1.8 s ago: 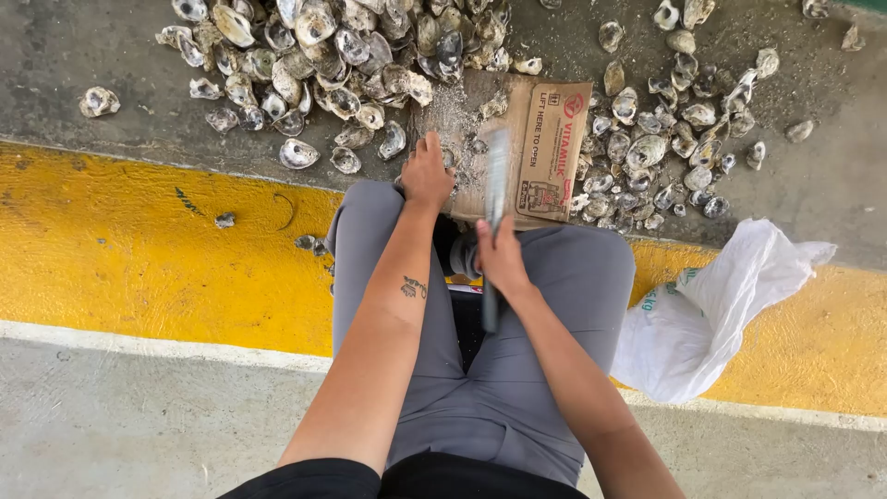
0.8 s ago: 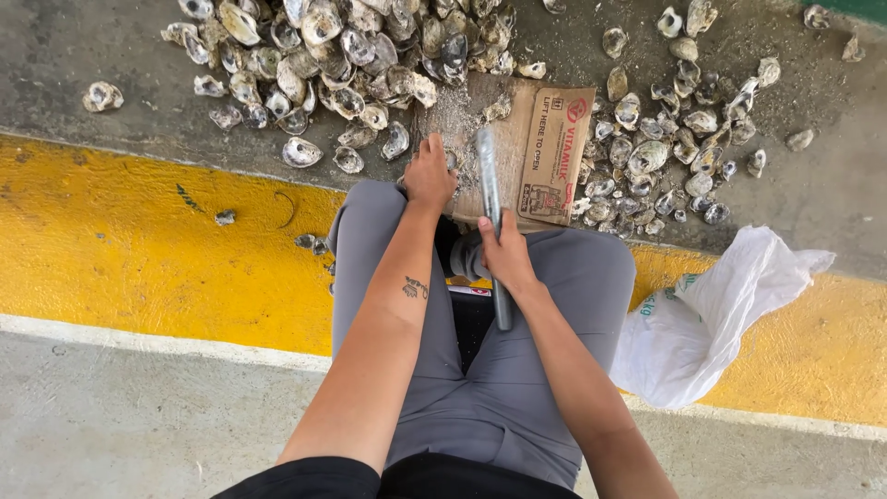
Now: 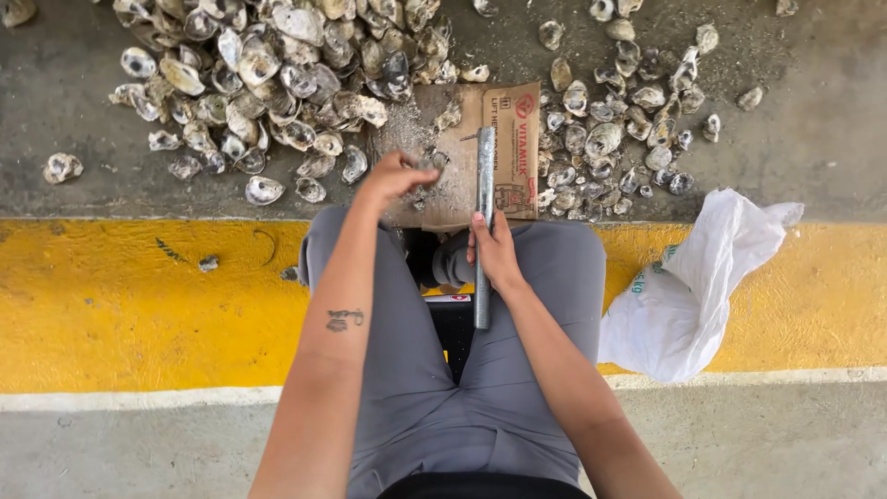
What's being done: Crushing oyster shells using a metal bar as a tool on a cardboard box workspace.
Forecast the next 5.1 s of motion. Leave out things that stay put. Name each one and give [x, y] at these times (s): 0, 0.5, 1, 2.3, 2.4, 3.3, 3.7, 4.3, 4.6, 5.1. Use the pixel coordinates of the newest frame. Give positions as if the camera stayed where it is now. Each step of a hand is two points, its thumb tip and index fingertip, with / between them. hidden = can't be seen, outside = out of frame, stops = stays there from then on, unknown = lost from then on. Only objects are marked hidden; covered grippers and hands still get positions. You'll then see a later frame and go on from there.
metal bar: [484, 227] [628, 185] [701, 125] [552, 209] [536, 228] [460, 244] [455, 240] [463, 227] [457, 238] [462, 226]
large oyster shell: [664, 125] [664, 125] [675, 118] [465, 164] [444, 162] [413, 169] stops
left hand: [440, 174]/[420, 168] [387, 138]/[391, 134] [408, 157]/[409, 156] [450, 180]/[450, 146] [430, 179]/[429, 147] [413, 192]/[400, 164] stops
right hand: [475, 213]/[476, 223] [604, 176]/[609, 169] [678, 126]/[697, 118] [518, 211]/[535, 200] [514, 217]/[524, 207] [451, 238]/[455, 244] [446, 236]/[461, 225] [446, 234]/[454, 238] [442, 240]/[452, 243] [446, 233]/[459, 241]

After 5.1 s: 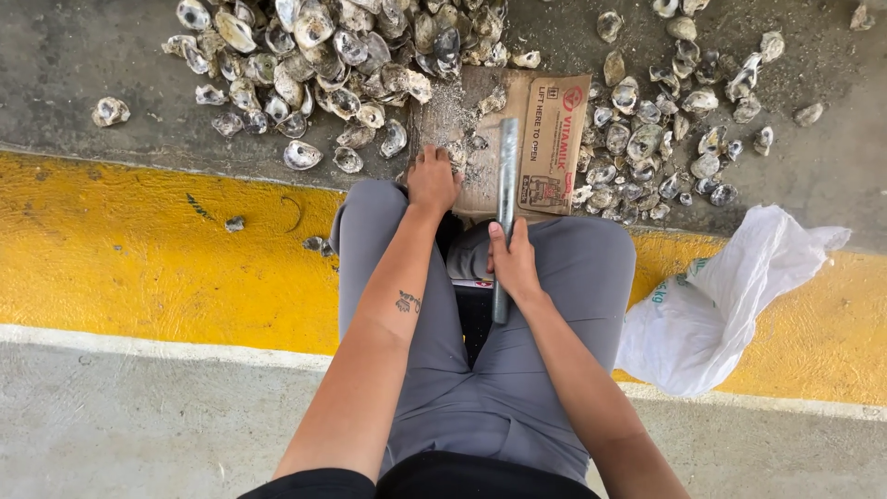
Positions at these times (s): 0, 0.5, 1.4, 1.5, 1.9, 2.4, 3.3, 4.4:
metal bar: [504, 222] [499, 232] [494, 234] [500, 225] [503, 222] [494, 232] [505, 224] [738, 149]
left hand: [459, 179]/[439, 153] [459, 180]/[439, 155] [459, 179]/[437, 154] [459, 179]/[437, 154] [459, 179]/[437, 154] [459, 180]/[437, 154] [461, 180]/[437, 156] [417, 131]/[432, 130]
right hand: [487, 228]/[499, 237] [489, 228]/[501, 236] [480, 233]/[489, 235] [485, 230]/[494, 232] [488, 224]/[500, 232] [480, 233]/[490, 234] [493, 225]/[497, 230] [702, 152]/[713, 148]

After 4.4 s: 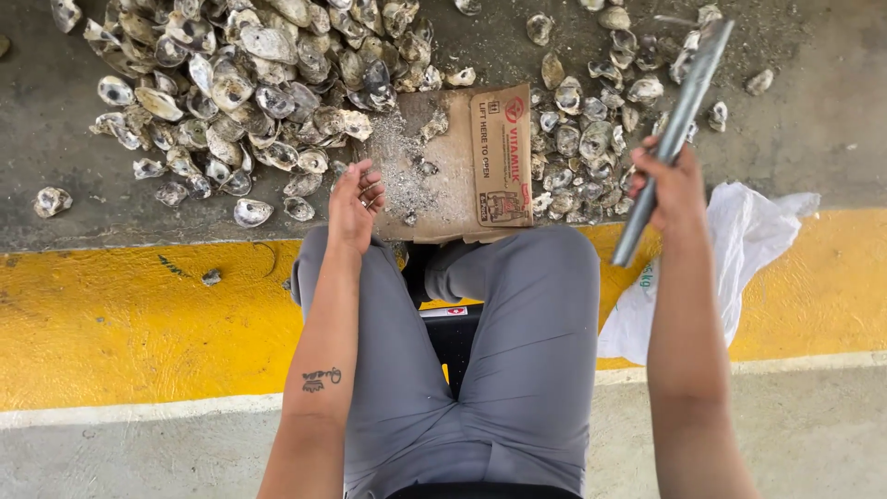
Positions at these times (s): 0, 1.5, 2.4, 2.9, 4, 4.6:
metal bar: [672, 143] [650, 69] [681, 99] [539, 149] [446, 253] [444, 262]
cream oyster shell: [644, 89] hidden [651, 106] [485, 161] [386, 190] [385, 188]
left hand: [349, 169]/[367, 163] [392, 177]/[392, 167] [446, 217]/[439, 199] [484, 185]/[469, 154] [388, 199]/[381, 187] [384, 203]/[378, 187]
right hand: [637, 151]/[649, 144] [650, 126]/[662, 110] [657, 120]/[679, 104] [499, 183]/[519, 160] [438, 241]/[441, 257] [438, 245]/[436, 258]

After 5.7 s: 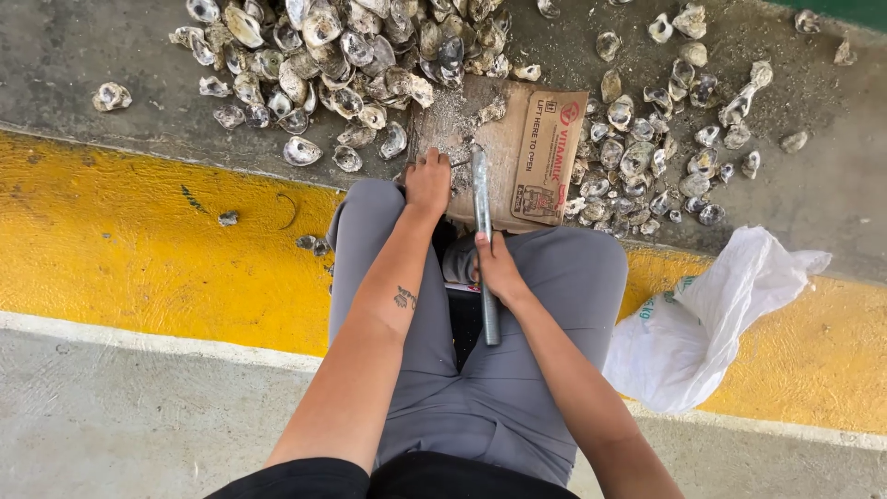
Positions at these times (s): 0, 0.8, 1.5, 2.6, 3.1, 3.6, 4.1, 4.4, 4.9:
metal bar: [485, 247] [492, 247] [489, 250] [501, 242] [551, 241] [707, 112] [717, 132] [741, 208] [700, 109]
cream oyster shell: [443, 166] [445, 167] [443, 169] [449, 158] [391, 62] hidden hidden hidden hidden
rough pale oyster shell: [690, 21] [690, 21] [690, 21] [690, 21] [690, 21] [690, 21] [656, 69] [664, 124] [644, 121]
small white oyster shell: [660, 28] [660, 28] [660, 28] [660, 28] [660, 28] [660, 28] [627, 72] stops
left hand: [438, 180]/[440, 165] [439, 186]/[441, 165] [440, 178]/[442, 163] [448, 152]/[446, 153] [431, 106]/[366, 73] [449, 168]/[412, 129] [461, 177]/[429, 135] [464, 185]/[438, 143] [461, 195]/[448, 162]
right hand: [481, 230]/[479, 244] [487, 231]/[482, 246] [488, 229]/[488, 242] [497, 224]/[493, 238] [515, 268]/[523, 247] [693, 125]/[703, 114] [726, 136]/[723, 123] [747, 215]/[742, 191] [666, 155]/[685, 154]

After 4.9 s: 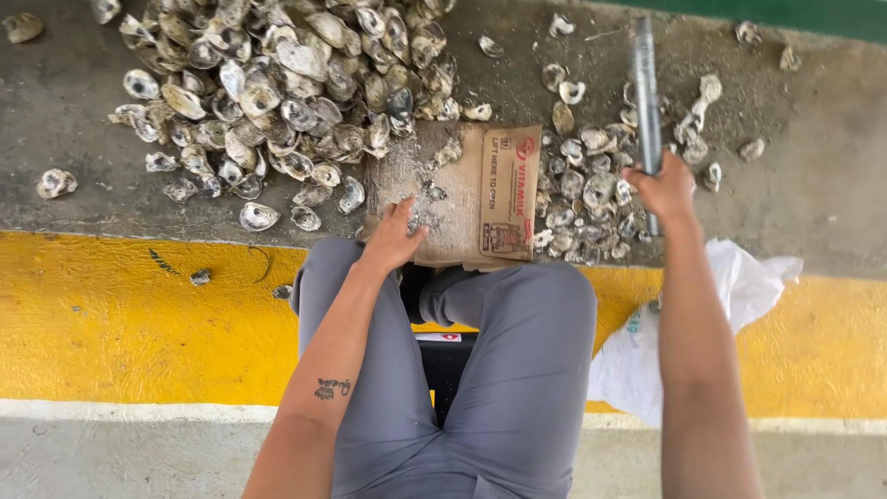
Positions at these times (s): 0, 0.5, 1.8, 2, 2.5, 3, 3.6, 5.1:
metal bar: [649, 125] [615, 98] [523, 256] [488, 277] [462, 279] [468, 264] [462, 278] [465, 277]
rough pale oyster shell: [597, 140] [596, 145] [423, 201] [409, 204] [405, 207] [408, 206] [409, 212] [414, 211]
left hand: [425, 229]/[410, 197] [428, 233]/[419, 206] [423, 214]/[424, 189] [410, 212]/[408, 191] [405, 215]/[402, 195] stops
right hand: [622, 172]/[640, 168] [593, 155]/[610, 149] [505, 256]/[515, 239] [476, 275]/[495, 246] [448, 277]/[466, 247] [451, 274]/[476, 237] stops

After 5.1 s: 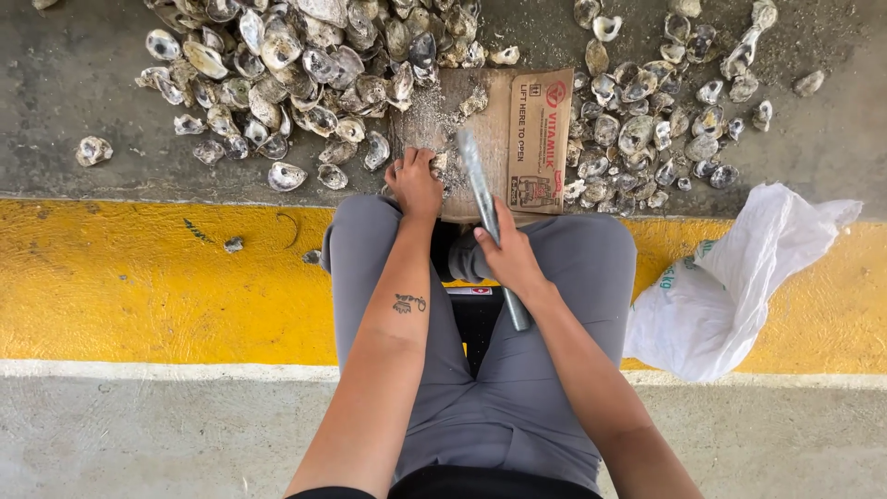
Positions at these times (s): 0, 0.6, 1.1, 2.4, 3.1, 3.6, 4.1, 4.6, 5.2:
metal bar: [493, 231] [488, 233] [494, 221] [488, 234] [487, 233] [493, 220] [491, 233] [491, 233] [539, 202]
left hand: [429, 176]/[430, 154] [429, 176]/[429, 154] [430, 177]/[431, 156] [430, 180]/[430, 157] [431, 179]/[432, 156] [430, 178]/[432, 155] [431, 178]/[431, 154] [432, 177]/[431, 152] [359, 4]/outside
right hand: [478, 231]/[498, 194] [475, 227]/[498, 187] [477, 228]/[498, 189] [475, 236]/[493, 197] [476, 233]/[496, 195] [477, 227]/[501, 189] [477, 229]/[499, 190] [475, 231]/[495, 194] [526, 197]/[543, 175]

